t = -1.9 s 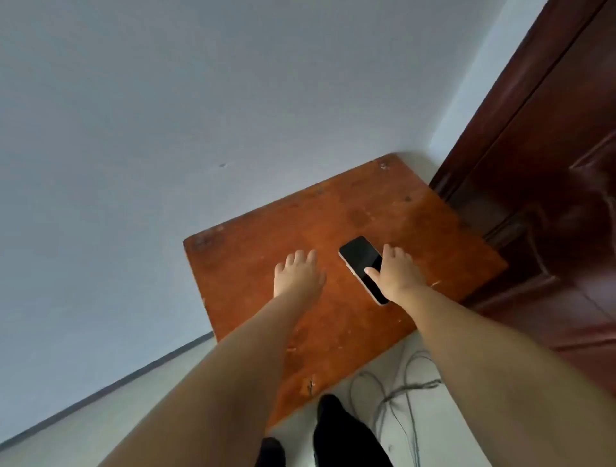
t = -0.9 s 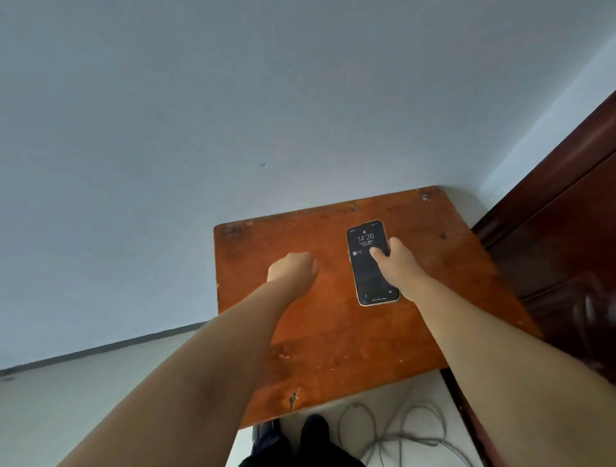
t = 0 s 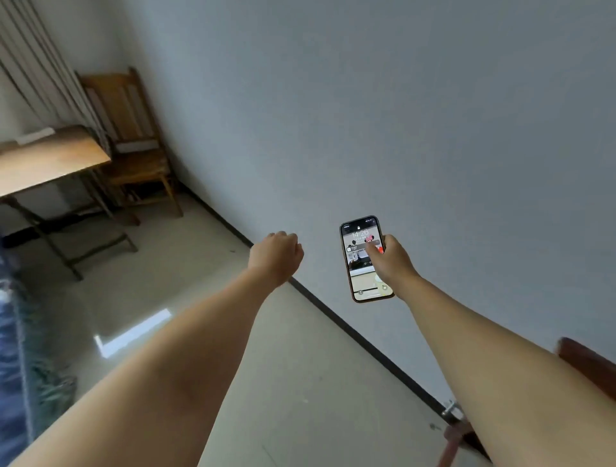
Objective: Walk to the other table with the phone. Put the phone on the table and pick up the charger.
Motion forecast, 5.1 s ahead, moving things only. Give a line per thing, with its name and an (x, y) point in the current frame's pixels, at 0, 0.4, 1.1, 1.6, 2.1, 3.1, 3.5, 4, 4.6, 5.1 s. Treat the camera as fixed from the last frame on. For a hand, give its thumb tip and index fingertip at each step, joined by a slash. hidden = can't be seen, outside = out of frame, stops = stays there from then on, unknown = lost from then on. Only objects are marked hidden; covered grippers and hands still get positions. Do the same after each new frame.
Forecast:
smartphone: (367, 259) (189, 231) (61, 177) (11, 143) (9, 120) (35, 149) (40, 153) stops
left hand: (294, 240)/(290, 247) (103, 239)/(103, 248) outside outside outside (21, 161)/(19, 160) (22, 163)/(20, 162) (20, 160)/(19, 159) outside outside
right hand: (369, 238)/(371, 247) (186, 216)/(192, 223) (52, 167)/(61, 172) (6, 134)/(11, 138) (5, 114)/(11, 118) (36, 146)/(41, 150) (40, 151)/(49, 154) (39, 150)/(52, 149) outside outside

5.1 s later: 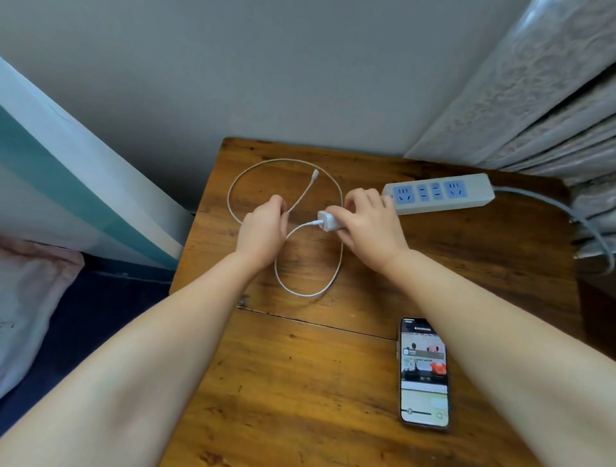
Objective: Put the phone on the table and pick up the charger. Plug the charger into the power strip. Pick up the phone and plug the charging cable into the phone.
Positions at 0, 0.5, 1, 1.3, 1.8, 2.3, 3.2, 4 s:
smartphone: (424, 373) (424, 373) (424, 373) (424, 373) (424, 373) (424, 373) (425, 367) (338, 279)
white charger plug: (331, 221) (475, 208) (439, 181) (435, 181) stops
white charging cable: (287, 221) (372, 223) (359, 224) (360, 223) (359, 221) (367, 231) (388, 258) (410, 295)
left hand: (286, 211)/(285, 211) (355, 231)/(363, 228) (369, 242)/(374, 246) (372, 246)/(378, 248) (376, 252)/(381, 256) (396, 255)/(402, 259) (443, 380)/(389, 355) (343, 278)/(346, 263)
right hand: (340, 228)/(333, 208) (484, 207)/(478, 194) (441, 196)/(433, 170) (435, 193)/(426, 175) (424, 197)/(425, 184) (399, 202)/(382, 208) (496, 264)/(483, 256) (419, 307)/(409, 324)

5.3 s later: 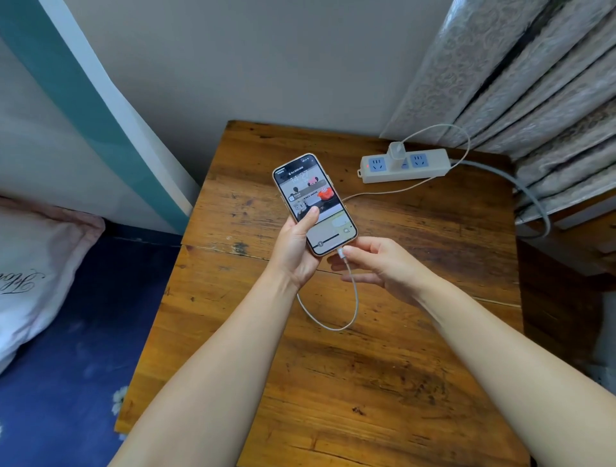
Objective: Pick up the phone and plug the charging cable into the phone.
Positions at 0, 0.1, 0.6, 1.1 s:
smartphone: (315, 204) (317, 205) (336, 241) (328, 239)
white charging cable: (351, 231) (352, 232) (335, 231) (333, 228)
left hand: (320, 210)/(322, 196) (323, 211)/(326, 198) (280, 203)/(307, 214) (292, 193)/(304, 215)
right hand: (340, 248)/(330, 245) (352, 236)/(339, 226) (367, 252)/(356, 246) (364, 248)/(348, 241)

